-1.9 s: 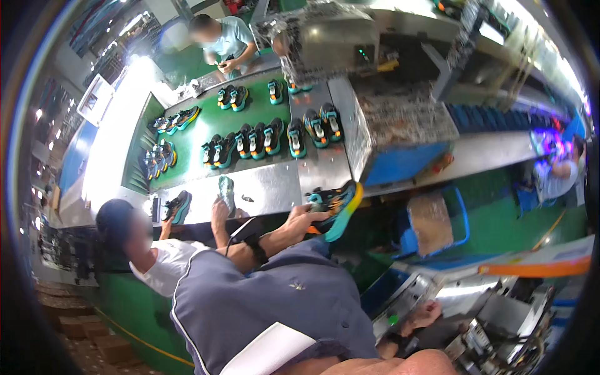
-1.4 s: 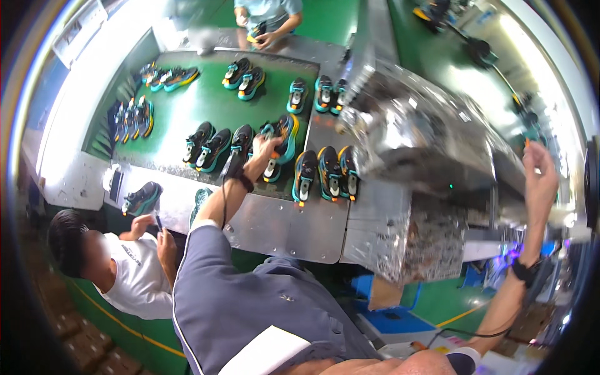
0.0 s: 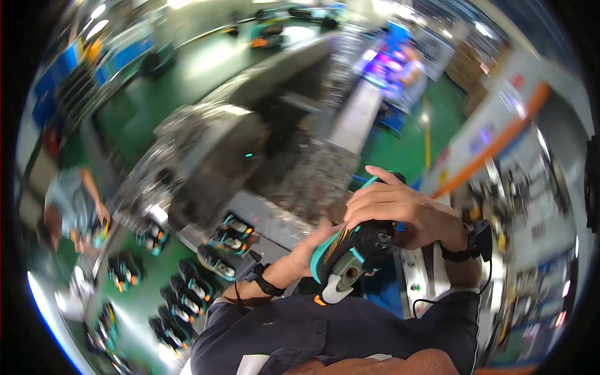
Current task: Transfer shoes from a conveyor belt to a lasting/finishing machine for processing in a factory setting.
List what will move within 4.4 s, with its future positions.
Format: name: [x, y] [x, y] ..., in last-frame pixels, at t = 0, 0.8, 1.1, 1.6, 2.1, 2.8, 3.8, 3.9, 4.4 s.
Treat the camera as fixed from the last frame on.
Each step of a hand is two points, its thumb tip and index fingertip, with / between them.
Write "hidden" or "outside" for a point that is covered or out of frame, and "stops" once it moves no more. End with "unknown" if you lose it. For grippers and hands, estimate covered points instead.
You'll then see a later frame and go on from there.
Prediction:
black sneaker with teal and yellow sole: [352, 251] [504, 321] [513, 320] [506, 277] [486, 263] hidden hidden hidden hidden
black sneaker with teal and yellow sole: hidden [493, 294] [483, 274] [482, 273] [425, 241] [330, 294] [195, 267] [197, 271] [194, 271]
left hand: [324, 219]/[364, 231] [486, 297]/[483, 288] [478, 285]/[477, 271] [473, 273]/[469, 271] [414, 253]/[408, 245] [330, 299]/[324, 298] [219, 275]/[203, 278] [222, 276]/[205, 281] [236, 267]/[213, 269]
right hand: [378, 239]/[358, 228] [480, 333]/[486, 334] [476, 352]/[481, 354] [500, 285]/[501, 291] [478, 265]/[482, 266] [415, 263]/[415, 260] unknown

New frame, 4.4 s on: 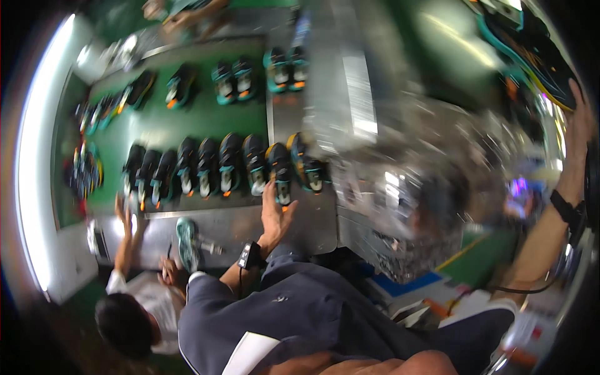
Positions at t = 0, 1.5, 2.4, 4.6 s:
black sneaker with teal and yellow sole: [530, 54] outside [379, 368] hidden
black sneaker with teal and yellow sole: hidden outside [421, 344] hidden
left hand: [295, 203]/[275, 183] outside [417, 346]/[421, 335] [308, 204]/[311, 199]

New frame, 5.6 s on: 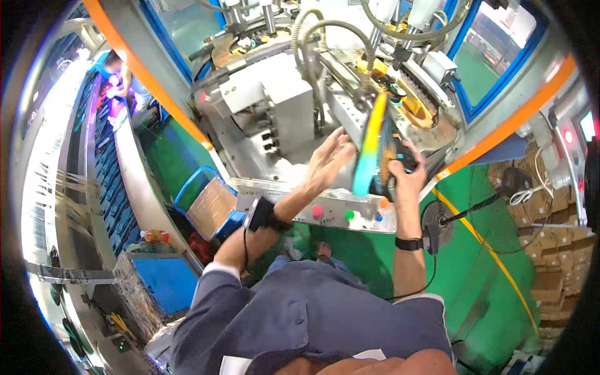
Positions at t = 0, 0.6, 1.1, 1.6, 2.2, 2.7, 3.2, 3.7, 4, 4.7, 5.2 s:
black sneaker with teal and yellow sole: [382, 150] [421, 131] [332, 86] [302, 93] hidden hidden hidden hidden hidden hidden hidden
black sneaker with teal and yellow sole: [392, 89] [345, 87] [257, 120] [204, 219] [224, 352] [216, 372] [224, 371] stops
black sneaker with teal and yellow sole: hidden hidden hidden hidden hidden hidden [74, 333] [75, 315] [77, 303] [367, 133] [408, 121]
left hand: [349, 147]/[339, 128] [357, 104]/[338, 93] [256, 152]/[258, 145] [218, 234]/[217, 229] [234, 347]/[236, 348] [228, 363]/[232, 372] [230, 359]/[235, 367] [219, 361]/[218, 366] [149, 340]/[139, 316] [336, 125]/[329, 119] [343, 103]/[331, 94]
right hand: [388, 162]/[402, 144] [437, 138]/[449, 130] [339, 79]/[347, 78] [279, 152]/[277, 147] [204, 178]/[202, 174] unknown

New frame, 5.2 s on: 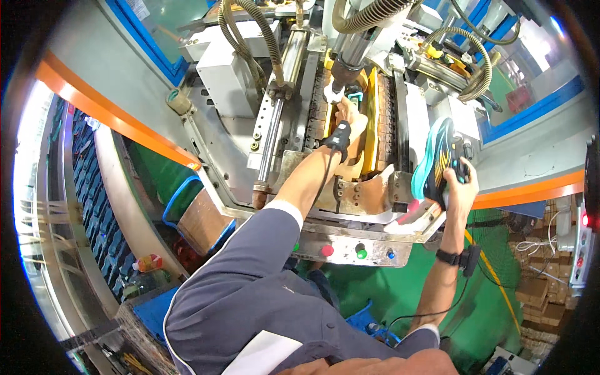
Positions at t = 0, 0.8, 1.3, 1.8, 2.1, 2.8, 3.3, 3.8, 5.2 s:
black sneaker with teal and yellow sole: [442, 164] [329, 111] [341, 115] hidden hidden hidden hidden hidden hidden
black sneaker with teal and yellow sole: [352, 97] [210, 271] [249, 333] outside [268, 373] stops
black sneaker with teal and yellow sole: hidden hidden hidden hidden hidden hidden [145, 372] [326, 226] [338, 107]
black sneaker with teal and yellow sole: hidden hidden hidden hidden hidden hidden hidden [427, 170] [184, 253]
left hand: [361, 116]/[347, 103] [217, 294]/[211, 278] [256, 345]/[256, 339] outside [273, 373]/[276, 374] outside outside/[162, 357] [308, 258]/[294, 215] [209, 279]/[200, 262]
right hand: [449, 170]/[460, 159] [322, 128]/[325, 121] [280, 215]/[276, 211] [107, 305]/[105, 300] [86, 351]/[83, 348] unknown

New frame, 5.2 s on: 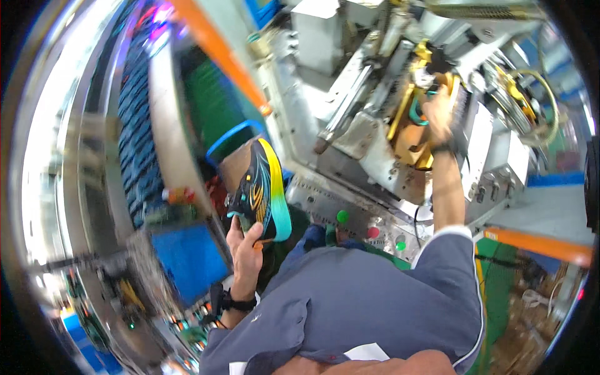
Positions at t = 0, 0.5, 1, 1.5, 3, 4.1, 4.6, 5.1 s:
black sneaker with teal and yellow sole: [424, 103] [428, 115] hidden hidden hidden hidden hidden hidden
black sneaker with teal and yellow sole: [262, 192] [261, 284] [231, 339] [187, 330] hidden hidden hidden hidden
black sneaker with teal and yellow sole: hidden hidden hidden [67, 257] [177, 285] [490, 145] [429, 102] [427, 108]
black sneaker with teal and yellow sole: hidden hidden hidden hidden hidden [432, 107] [254, 175] [250, 275]
left hand: [262, 226]/[254, 205] [271, 290]/[267, 281] [235, 335]/[239, 334] [189, 326]/[192, 329] [192, 321]/[182, 280] [429, 110]/[425, 109] [257, 214]/[253, 190] [265, 276]/[264, 268]
right hand: [430, 96]/[442, 91] [334, 193]/[331, 188] [132, 221]/[127, 214] [60, 251]/[51, 249] [171, 285]/[169, 265] [499, 145]/[507, 142] [431, 90]/[446, 89] [336, 188]/[335, 184]

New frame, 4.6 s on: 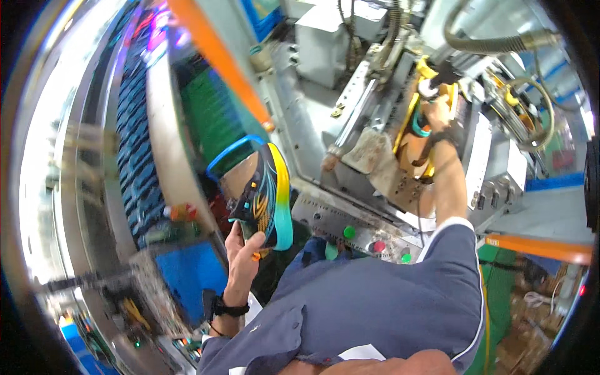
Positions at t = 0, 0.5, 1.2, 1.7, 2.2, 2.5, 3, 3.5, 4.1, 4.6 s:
black sneaker with teal and yellow sole: [264, 199] [261, 295] [211, 360] [186, 351] [185, 353] hidden hidden hidden hidden hidden
black sneaker with teal and yellow sole: hidden hidden hidden [91, 336] [79, 309] [85, 335] [219, 299] [472, 205] [491, 148] [412, 111]
black sneaker with teal and yellow sole: hidden hidden hidden hidden hidden hidden hidden [463, 143] [432, 129] [274, 199]
left hand: [267, 236]/[260, 211] [273, 294]/[271, 287] [216, 352]/[219, 350] [191, 340]/[193, 347] [199, 341]/[200, 343] [190, 353]/[189, 337] [204, 310]/[231, 295] [446, 161]/[429, 145] [431, 131]/[427, 127] [259, 232]/[245, 212]
right hand: [426, 102]/[441, 100] [338, 204]/[336, 200] [79, 310]/[74, 313] [91, 340]/[90, 349] [80, 310]/[71, 306] unknown

